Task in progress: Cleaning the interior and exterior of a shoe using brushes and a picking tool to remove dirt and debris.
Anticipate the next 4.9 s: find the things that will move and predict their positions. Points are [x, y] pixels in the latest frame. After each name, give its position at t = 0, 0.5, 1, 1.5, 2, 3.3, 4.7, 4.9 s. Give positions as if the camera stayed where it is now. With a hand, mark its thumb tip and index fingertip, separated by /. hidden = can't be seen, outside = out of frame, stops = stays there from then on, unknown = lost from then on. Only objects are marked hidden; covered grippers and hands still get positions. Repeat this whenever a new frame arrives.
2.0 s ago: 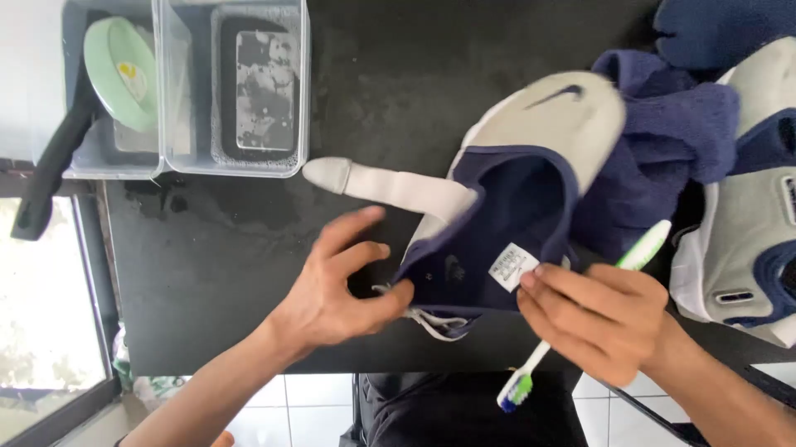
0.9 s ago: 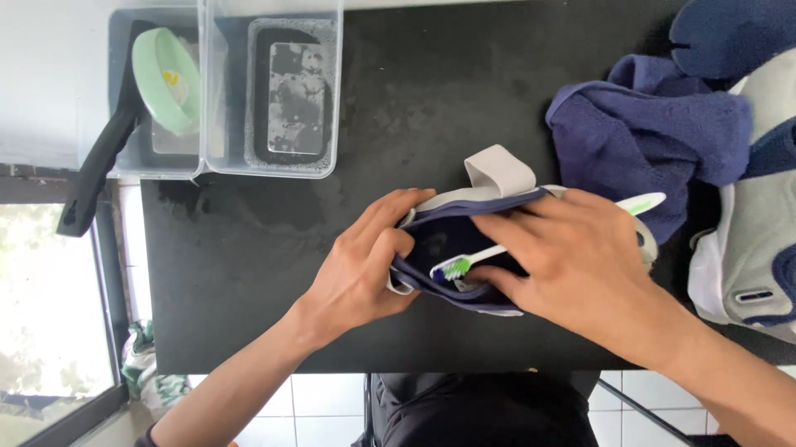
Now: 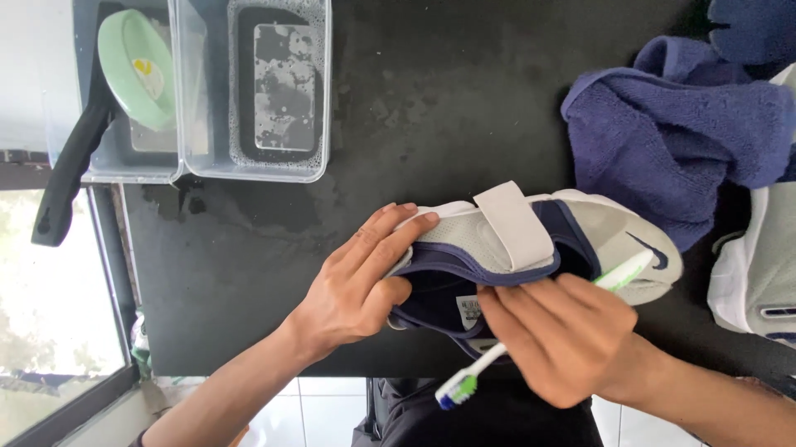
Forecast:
grey and navy strap shoe: [529, 255] [519, 242] [539, 209] [517, 272] [528, 274] [427, 239] [461, 215] [440, 243]
green and white toothbrush: [545, 329] [743, 322] [627, 417] outside [792, 163] outside hidden [682, 265]
navy insole: [448, 292] [526, 220] [345, 294] outside outside stops
grey and navy strap shoe: [761, 236] [761, 236] [761, 236] [761, 236] [761, 236] outside outside outside
left hand: [390, 262]/[383, 288] [417, 265]/[403, 258] [401, 307]/[379, 245] [465, 329]/[432, 266] [444, 326]/[403, 318] [400, 339]/[314, 320] [422, 300]/[350, 273] [396, 390]/[344, 310]
right hand: [488, 305]/[490, 296] [655, 277]/[608, 235] outside outside [671, 197]/[703, 104] [755, 283]/outside outside/[790, 350] [628, 233]/[644, 207]

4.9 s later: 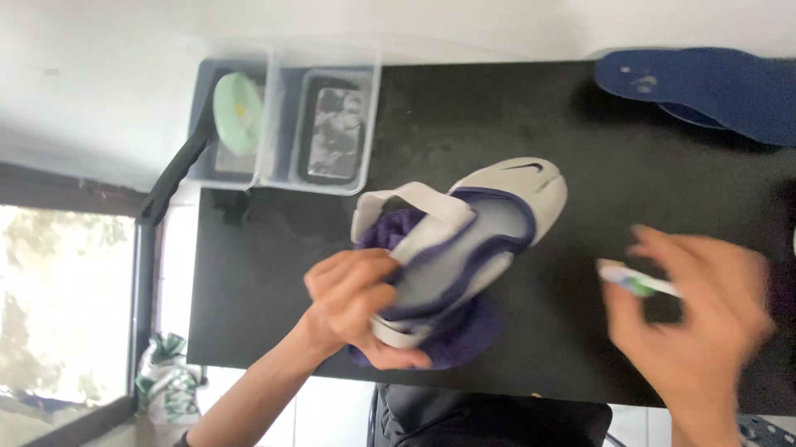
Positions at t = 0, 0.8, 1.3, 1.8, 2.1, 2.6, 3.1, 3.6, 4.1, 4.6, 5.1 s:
grey and navy strap shoe: [466, 248] [489, 202] [542, 194] [430, 209] [495, 263] [639, 117] [643, 101] [530, 268] [507, 270] [504, 249] [471, 285]
green and white toothbrush: [672, 288] [581, 226] [617, 307] [630, 233] [597, 175] outside outside [660, 243] [542, 331] [463, 210] [379, 83]
left hand: [424, 368]/[384, 299] [459, 329]/[428, 267] [418, 307]/[441, 304] [456, 341]/[408, 302] [458, 340]/[426, 228] [446, 31]/[525, 30] [508, 15]/[467, 80] [459, 347]/[470, 174] [423, 291]/[497, 219] [439, 268]/[480, 207] [442, 305]/[487, 286]
right hand: [625, 261]/[636, 238] [552, 237]/[546, 196] [591, 281]/[584, 269] [567, 254]/[588, 161] [562, 240]/[600, 137] [693, 200]/outside [735, 173]/outside [620, 176]/[615, 194] [490, 355]/[518, 283] [589, 290]/[576, 258] [398, 118]/[359, 71]

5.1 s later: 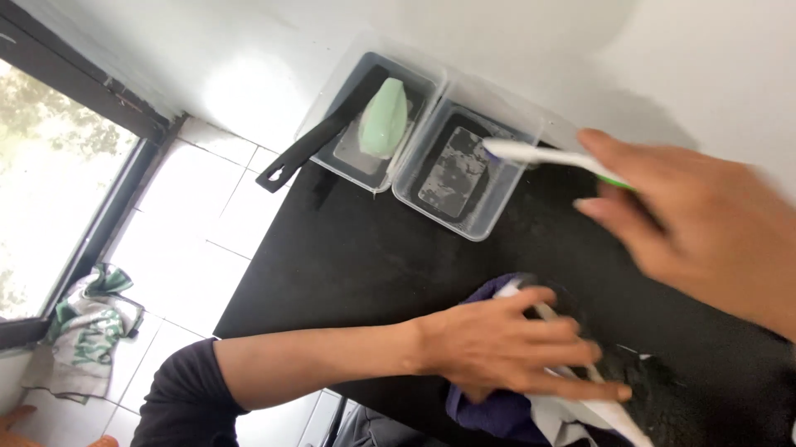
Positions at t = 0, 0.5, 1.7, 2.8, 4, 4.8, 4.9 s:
grey and navy strap shoe: [597, 372] [588, 340] [584, 355] [594, 328] [553, 327] [572, 331] [582, 328]
green and white toothbrush: [578, 161] [389, 138] [402, 129] stops
black long-handled brush: [323, 130] [323, 130] [323, 130] [376, 95] [498, 78] [568, 378] [565, 366]
left hand: [548, 377]/[627, 383] [552, 347]/[572, 284] [534, 350]/[561, 289] [547, 323]/[566, 263] [518, 359]/[526, 281] [623, 294]/[608, 243] [631, 298]/[624, 254]
right hand: [600, 203]/[574, 146] [414, 128]/[422, 171] [300, 180]/[280, 135] [399, 110]/[405, 112] [521, 109]/[547, 133] [586, 383]/[596, 380] [581, 368]/[593, 361]

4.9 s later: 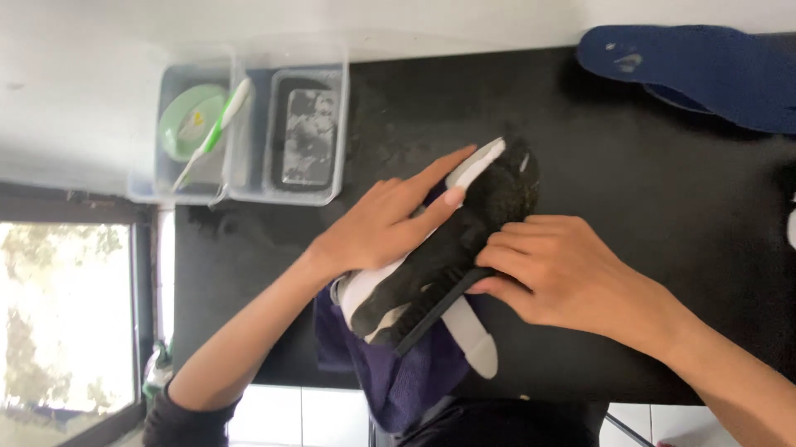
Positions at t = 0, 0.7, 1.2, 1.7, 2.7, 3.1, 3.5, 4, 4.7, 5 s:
grey and navy strap shoe: [442, 246] [398, 232] [386, 228] [396, 230] [404, 230] [399, 232] [398, 225] stops
black long-handled brush: [466, 283] [447, 269] [451, 260] [443, 277] [486, 219] [423, 299] [478, 221] [471, 244] [474, 241] [494, 220]
left hand: [458, 197]/[471, 146] [405, 201]/[414, 150] [413, 211]/[406, 136] [415, 210]/[408, 136] [412, 206]/[409, 133] [410, 210]/[410, 136] [411, 208]/[408, 136] [411, 212]/[407, 140] [409, 208]/[406, 141] [407, 203]/[403, 138]
right hand: [469, 282]/[484, 269] [417, 297]/[480, 256] [428, 282]/[472, 251] [420, 307]/[478, 260] [447, 274]/[509, 230] [406, 316]/[456, 273] [442, 252]/[500, 241] [436, 289]/[468, 244] [449, 280]/[515, 243] [459, 258]/[534, 227]

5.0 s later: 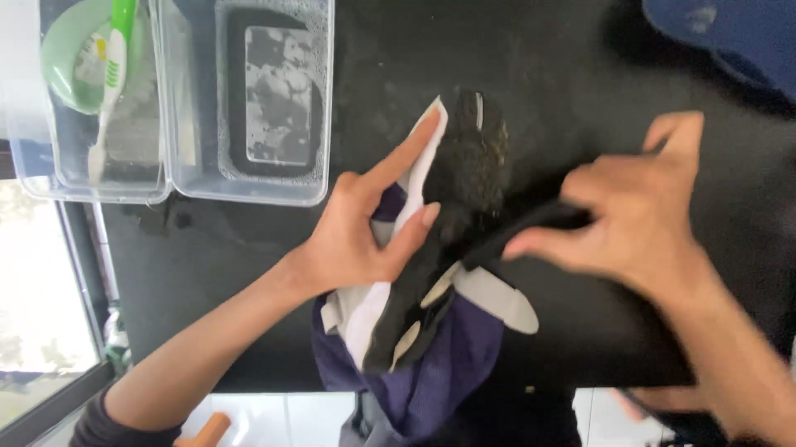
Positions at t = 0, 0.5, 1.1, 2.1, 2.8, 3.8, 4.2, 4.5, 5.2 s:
grey and navy strap shoe: [425, 238] [422, 247] [435, 250] [441, 263] [444, 264] [433, 267] [430, 263] [431, 267] [436, 258]
black long-handled brush: [529, 223] [547, 207] [511, 240] [508, 272] [475, 330] [456, 372] [461, 326] [439, 338] [393, 355]
left hand: [432, 211]/[431, 123] [433, 216]/[437, 131] [418, 203]/[446, 144] [422, 208]/[454, 154] [422, 206]/[453, 156] [410, 208]/[441, 152] [415, 206]/[443, 151] [412, 209]/[437, 149] [408, 208]/[448, 142]
right hand: [487, 271]/[579, 237] [493, 262]/[581, 230] [468, 291]/[554, 260] [467, 320]/[554, 277] [441, 378]/[520, 325] [432, 396]/[511, 338] [427, 345]/[522, 314] [412, 375]/[490, 335] [375, 386]/[473, 352]

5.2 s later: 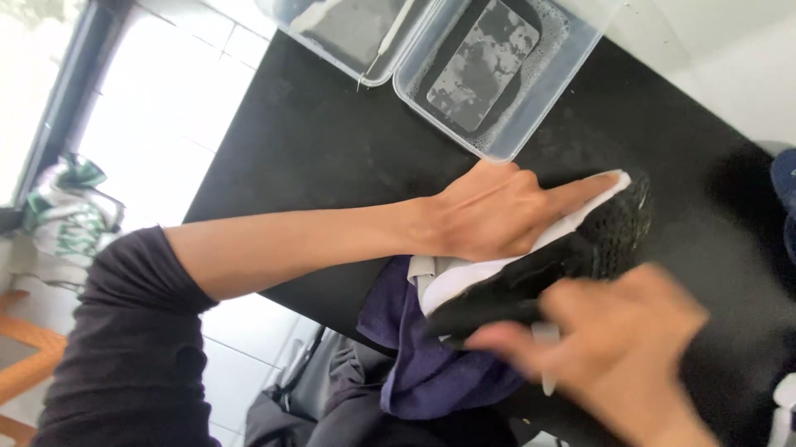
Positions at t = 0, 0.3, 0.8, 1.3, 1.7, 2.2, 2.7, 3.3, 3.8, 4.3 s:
grey and navy strap shoe: [535, 261] [537, 260] [536, 262] [534, 261] [530, 271] [523, 273] [521, 265] [525, 267] [529, 275] [524, 279]
black long-handled brush: [522, 317] [511, 326] [547, 336] [562, 303] [693, 302] outside [375, 5] outside stops
thin metal picking tool: [392, 37] [392, 37] [392, 37] [392, 37] [392, 37] [392, 37] hidden hidden hidden outside
left hand: [530, 207]/[614, 171] [532, 208]/[616, 174] [536, 207]/[617, 174] [548, 206]/[622, 174] [560, 206]/[626, 172] [556, 218]/[634, 169] [558, 228]/[558, 227] [554, 218]/[629, 172] [562, 216]/[628, 173] [568, 216]/[632, 172]
right hand: [467, 340]/[582, 347] [472, 345]/[564, 335] [526, 334]/[600, 347] [529, 331]/[602, 334] [654, 288]/[714, 307] outside outside [397, 33]/[390, 32] [427, 33]/[406, 49] outside

